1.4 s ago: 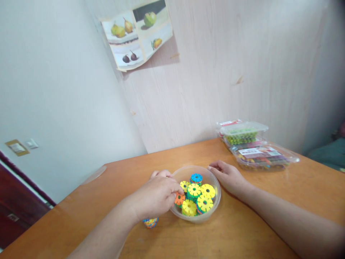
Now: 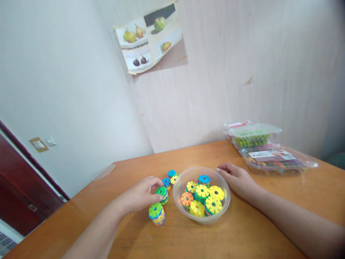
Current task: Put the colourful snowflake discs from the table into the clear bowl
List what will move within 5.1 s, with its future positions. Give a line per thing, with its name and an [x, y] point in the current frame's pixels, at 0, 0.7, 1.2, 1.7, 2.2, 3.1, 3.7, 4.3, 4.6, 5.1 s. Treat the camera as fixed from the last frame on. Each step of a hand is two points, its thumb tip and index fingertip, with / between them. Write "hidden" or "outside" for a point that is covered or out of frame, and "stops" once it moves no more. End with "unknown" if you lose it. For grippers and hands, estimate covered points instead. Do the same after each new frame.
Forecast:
green snowflake disc: [162, 192] [177, 177] [191, 186] [191, 186] [191, 186] hidden hidden hidden hidden hidden
lime snowflake disc: hidden hidden hidden [162, 191] [173, 176] [191, 185] [191, 185] hidden hidden hidden
orange snowflake disc: hidden hidden hidden hidden [163, 193] [161, 191] [185, 177] [191, 185] stops
lime snowflake disc: [155, 210] [155, 210] [155, 210] [155, 210] [155, 210] [155, 210] [155, 210] [155, 210] [155, 209] [177, 180]
left hand: [161, 198]/[164, 190] [176, 183]/[178, 176] [183, 180]/[185, 176] [163, 198]/[164, 191] [176, 182]/[176, 174] [163, 197]/[164, 192] [186, 182]/[188, 175] [160, 212]/[164, 201] [160, 218]/[163, 208] [179, 187]/[181, 179]

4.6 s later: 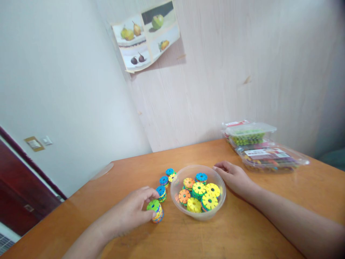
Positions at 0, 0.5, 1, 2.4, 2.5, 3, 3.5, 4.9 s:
lime snowflake disc: [153, 206] [174, 178] [189, 183] stops
blue snowflake disc: hidden [154, 208] [154, 208] [185, 194] stops
purple snowflake disc: hidden hidden hidden hidden hidden [154, 208] [163, 192] [194, 203]
yellow snowflake disc: hidden hidden hidden hidden hidden hidden [159, 214] [155, 198]
left hand: [157, 215]/[161, 206] [176, 185]/[179, 177] [173, 186]/[175, 181] [181, 194]/[185, 186] [176, 192]/[180, 186] [155, 215]/[160, 204] [165, 200]/[170, 193] [159, 204]/[162, 196]

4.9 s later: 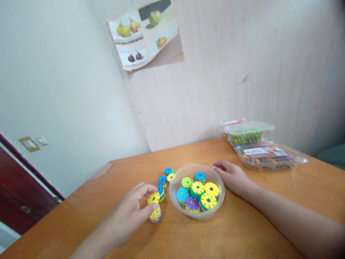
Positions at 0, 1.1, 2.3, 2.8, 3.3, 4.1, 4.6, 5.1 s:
clear plastic bowl: [197, 191] [197, 191] [197, 191] [197, 191] [197, 191] [197, 191] [200, 202] [193, 213]
yellow snowflake disc: [154, 199] [191, 209] stops
yellow snowflake disc: [155, 213] [153, 210] [185, 191] [183, 198] stops
left hand: [157, 205]/[160, 197] [156, 216]/[160, 208] [196, 207]/[197, 221] [194, 211]/[198, 213] [138, 171]/[145, 175] [143, 176]/[149, 182] [145, 176]/[151, 182] [146, 176]/[153, 180]
right hand: [213, 168]/[214, 170] [213, 168]/[214, 170] [213, 168]/[213, 169] [214, 168]/[214, 169] [215, 168]/[215, 168] [204, 158]/[206, 161] [212, 177]/[207, 173] [205, 176]/[206, 176]

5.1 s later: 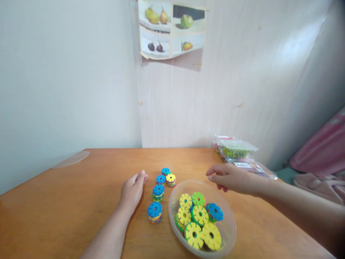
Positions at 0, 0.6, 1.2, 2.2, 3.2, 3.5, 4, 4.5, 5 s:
blue snowflake disc: [165, 171] [165, 171] [164, 169] [200, 199] [200, 199] hidden hidden hidden hidden
green snowflake disc: hidden hidden [165, 172] [165, 172] [178, 173] [198, 198] [200, 199] stops
left hand: [144, 172]/[147, 178] [139, 169]/[150, 171] [142, 169]/[150, 173] stops
right hand: [210, 180]/[207, 180] [167, 176]/[164, 168] [167, 172]/[166, 168] [177, 173]/[172, 168] [181, 179]/[178, 173] [202, 195]/[196, 186] [203, 198]/[195, 195] [183, 172]/[179, 172] [171, 183]/[170, 174]

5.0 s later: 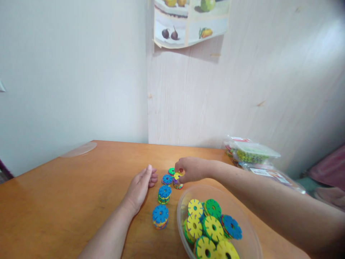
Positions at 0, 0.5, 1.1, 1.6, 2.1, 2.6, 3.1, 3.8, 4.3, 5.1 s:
yellow snowflake disc: [178, 176] [192, 220] [193, 227] [193, 227] [193, 227] hidden hidden hidden hidden hidden
purple snowflake disc: hidden [178, 180] [178, 180] [177, 180] [181, 181] [193, 226] stops
green snowflake disc: [172, 171] [172, 171] [172, 171] [172, 171] [172, 171] [172, 171] [172, 171] [172, 171] [185, 175] [198, 205]
right hand: [178, 185]/[177, 174] [202, 228]/[190, 206] [180, 178]/[178, 171] [175, 189]/[175, 175] [182, 191]/[181, 181] [199, 224]/[189, 219] [184, 173]/[181, 172] [174, 176]/[174, 170] [189, 183]/[186, 176] [207, 216]/[196, 204]

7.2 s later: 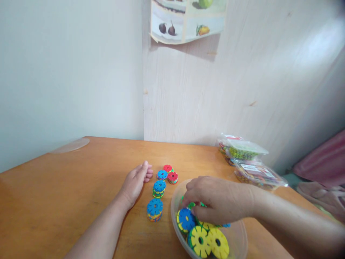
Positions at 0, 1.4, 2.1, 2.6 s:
red snowflake disc: [172, 176] [176, 171] [185, 201] [186, 199]
right hand: [198, 213]/[184, 213] [179, 179]/[176, 172] [193, 202]/[186, 193] [194, 205]/[194, 202]

